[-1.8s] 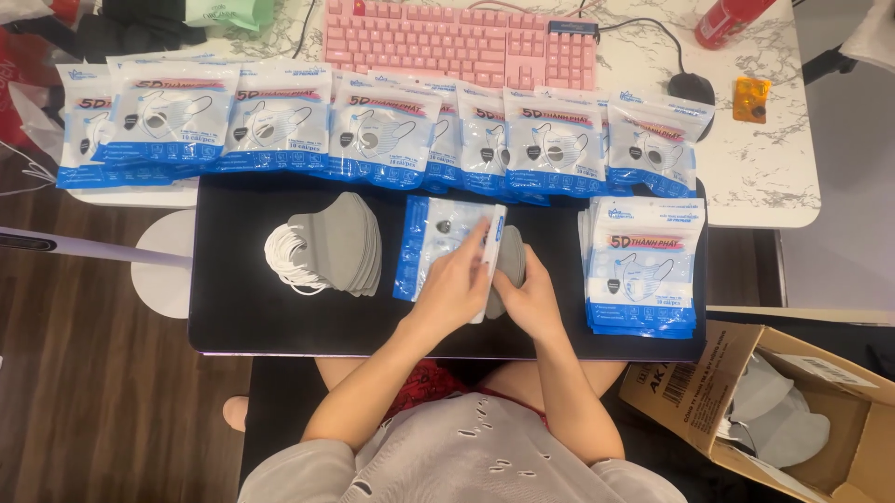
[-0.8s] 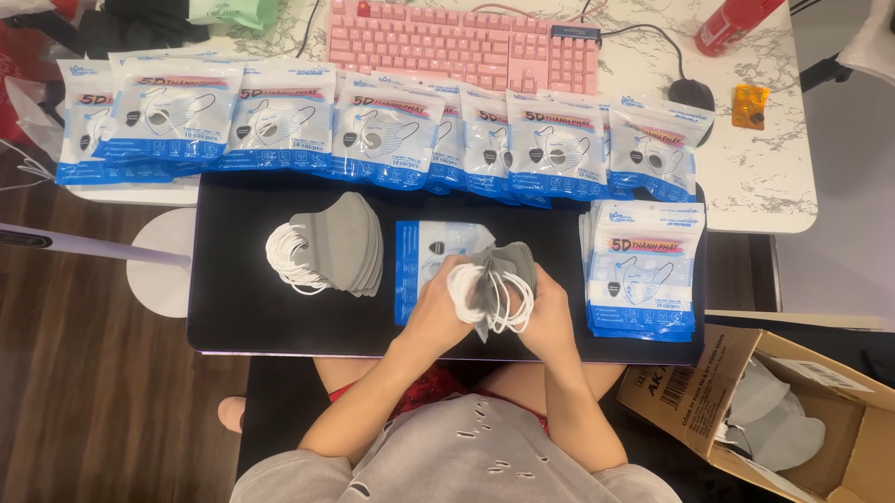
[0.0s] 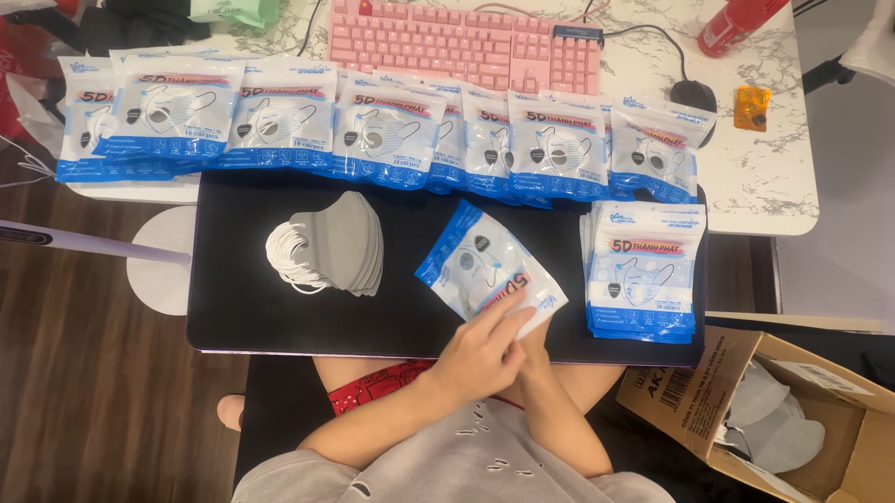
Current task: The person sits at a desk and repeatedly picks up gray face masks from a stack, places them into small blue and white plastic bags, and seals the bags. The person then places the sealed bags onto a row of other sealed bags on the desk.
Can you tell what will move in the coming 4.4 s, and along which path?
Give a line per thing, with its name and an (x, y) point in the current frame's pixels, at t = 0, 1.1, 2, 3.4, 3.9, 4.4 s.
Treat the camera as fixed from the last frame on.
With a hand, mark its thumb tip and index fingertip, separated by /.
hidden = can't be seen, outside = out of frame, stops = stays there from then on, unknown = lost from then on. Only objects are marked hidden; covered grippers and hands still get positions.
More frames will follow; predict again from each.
blue and white plastic mask bag: (491, 272) (477, 320) (475, 285) (479, 298) (480, 301) (474, 308)
bunch of gray face masks: (506, 291) (480, 305) hidden hidden hidden hidden
left hand: (511, 337)/(533, 310) (451, 295)/(454, 292) (432, 288)/(429, 287) (460, 296)/(458, 306) (472, 303)/(468, 310) (477, 354)/(459, 289)
right hand: (489, 289)/(502, 266) (523, 303)/(516, 294) (542, 290)/(547, 283) (497, 297)/(500, 298) (482, 299)/(488, 305) (509, 301)/(505, 313)

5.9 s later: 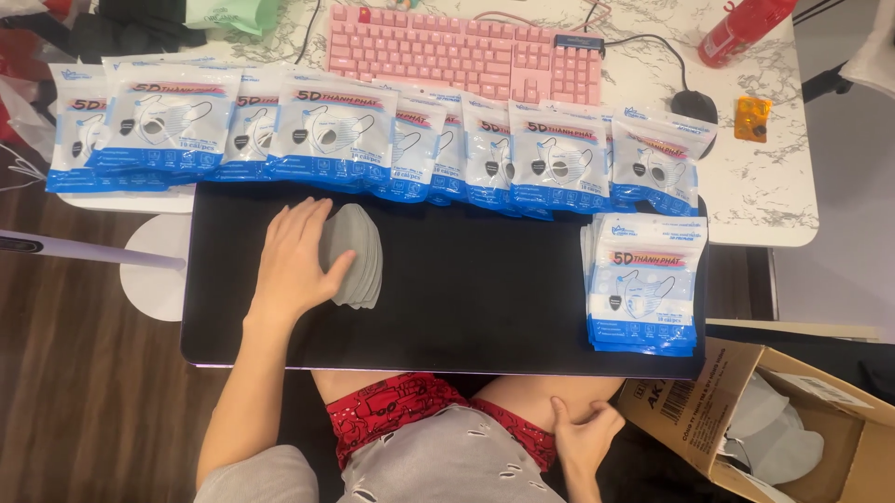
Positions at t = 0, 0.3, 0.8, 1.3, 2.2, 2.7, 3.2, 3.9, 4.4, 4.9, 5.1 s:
gray face mask: (345, 251) (345, 251) (358, 262) (345, 252) (488, 290) (492, 280) (489, 287) (487, 285) (485, 283) hidden hidden
gray face mask: hidden hidden hidden hidden (353, 263) (353, 263) (353, 263) (349, 261) (402, 288) (495, 291) (496, 291)
left hand: (351, 252)/(330, 203) (346, 253)/(328, 213) (342, 257)/(341, 246) (335, 234)/(329, 219) (489, 273)/(487, 254) (419, 252)/(416, 239) (343, 240)/(342, 222) (336, 232)/(329, 216) (372, 247)/(377, 238) (481, 263)/(482, 252) (481, 264)/(480, 253)
right hand: (555, 403)/(591, 407) (536, 415)/(542, 402) (497, 299)/(527, 295) (536, 259)/(506, 253) (500, 278)/(486, 263) (498, 290)/(480, 247) (513, 273)/(484, 246) (495, 285)/(479, 254) (496, 281)/(480, 249) (516, 259)/(486, 250) (498, 279)/(482, 264)

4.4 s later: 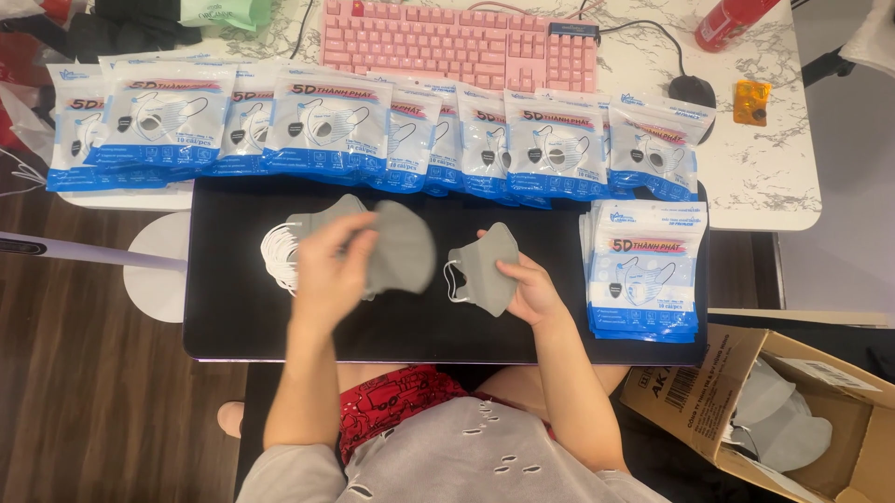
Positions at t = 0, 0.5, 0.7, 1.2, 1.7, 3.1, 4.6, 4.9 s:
gray face mask: (396, 249) (493, 269) (494, 270) (495, 269) (488, 271) (485, 273) hidden hidden
gray face mask: (327, 224) (327, 224) (327, 224) (327, 224) (327, 224) (344, 244) (495, 269) (483, 267)
left hand: (370, 231)/(376, 221) (480, 248)/(481, 237) (481, 249)/(480, 238) (481, 252)/(478, 244) (426, 235)/(425, 229) (328, 235)/(322, 250) (480, 267)/(470, 262) (535, 490)/(522, 494)
right hand: (495, 265)/(480, 234) (516, 244)/(485, 237) (498, 265)/(482, 252) (493, 269)/(481, 254) (487, 266)/(479, 249) (489, 266)/(480, 246) (488, 269)/(483, 247) (491, 269)/(481, 237)

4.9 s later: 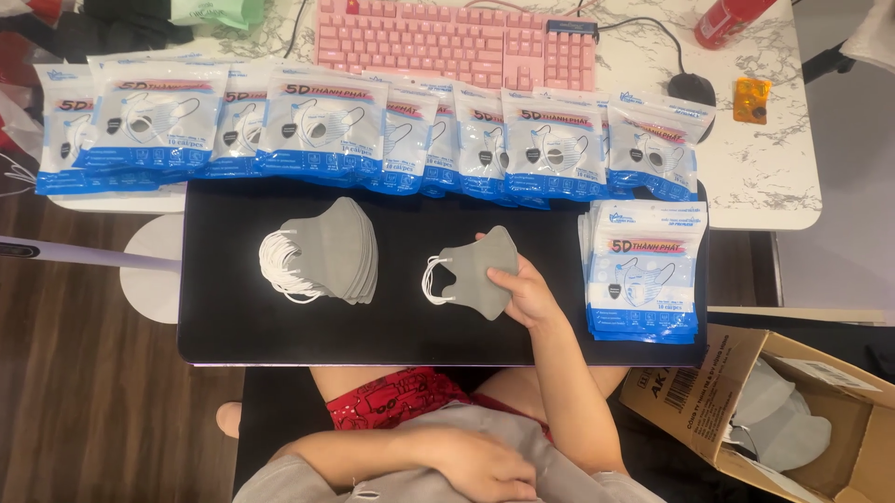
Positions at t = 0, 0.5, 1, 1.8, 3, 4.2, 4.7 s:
gray face mask: (330, 247) (330, 247) (330, 247) (337, 247) (489, 273) stops
left hand: (533, 495)/(520, 499) (523, 442)/(547, 436) (331, 234)/(319, 208) (320, 229)/(308, 235) (483, 254)/(478, 239) (334, 225)/(333, 208) (330, 225)/(329, 209)

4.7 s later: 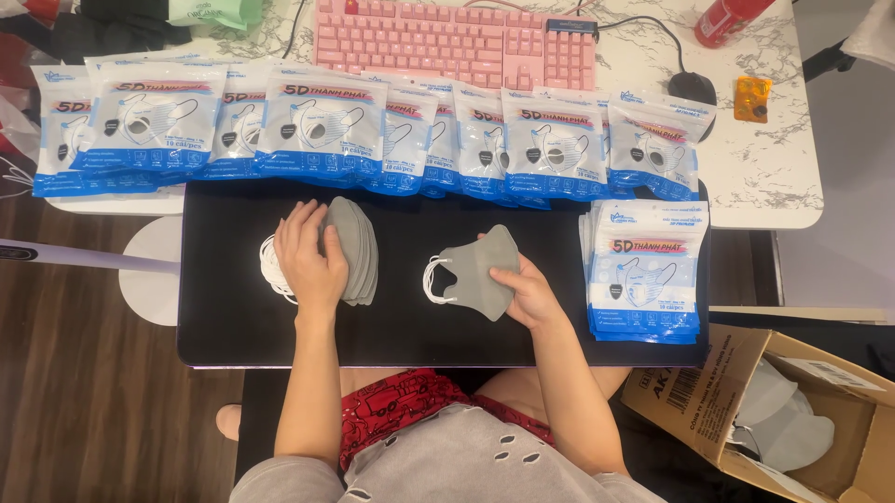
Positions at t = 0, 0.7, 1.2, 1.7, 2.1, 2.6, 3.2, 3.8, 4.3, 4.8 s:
gray face mask: (344, 246) (421, 285) (491, 272) (490, 272) (483, 270) (481, 273) (480, 273) (480, 271) (491, 271) hidden
gray face mask: hidden (337, 250) (337, 250) (337, 250) (337, 250) (337, 250) (337, 250) (341, 252) (437, 279) (494, 273)
left hand: (329, 227)/(328, 210) (412, 262)/(403, 233) (483, 250)/(482, 236) (483, 249)/(481, 236) (441, 244)/(436, 229) (334, 226)/(336, 214) (336, 226)/(332, 209) (333, 228)/(327, 231) (421, 251)/(408, 219) (482, 248)/(485, 232)
right hand: (489, 268)/(482, 246) (490, 268)/(483, 246) (522, 243)/(489, 238) (490, 269)/(483, 248) (489, 266)/(483, 244) (488, 266)/(483, 244) (489, 267)/(482, 244) (489, 266)/(483, 245) (490, 265)/(483, 244) (524, 242)/(490, 236)

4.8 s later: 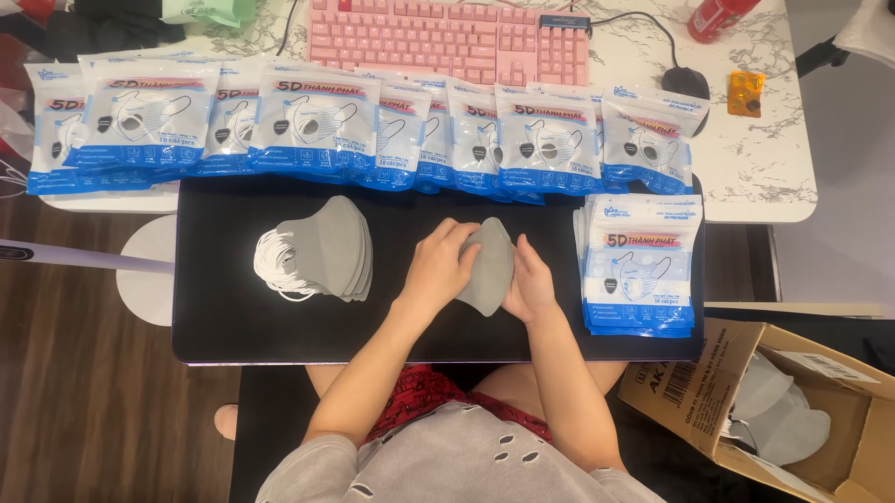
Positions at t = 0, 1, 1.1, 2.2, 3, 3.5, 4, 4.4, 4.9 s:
gray face mask: (324, 246) (324, 246) (324, 246) (334, 239) (358, 250) (487, 270) (487, 268) (483, 270) (473, 268)
left hand: (475, 243)/(478, 227) (350, 209)/(352, 204) (330, 210)/(332, 204) (325, 216)/(326, 206) (329, 237)/(323, 232) (474, 249)/(480, 234) (477, 241)/(479, 228) (470, 246)/(463, 241) (338, 216)/(344, 208)
right hand: (518, 237)/(484, 232) (484, 263)/(478, 238) stops

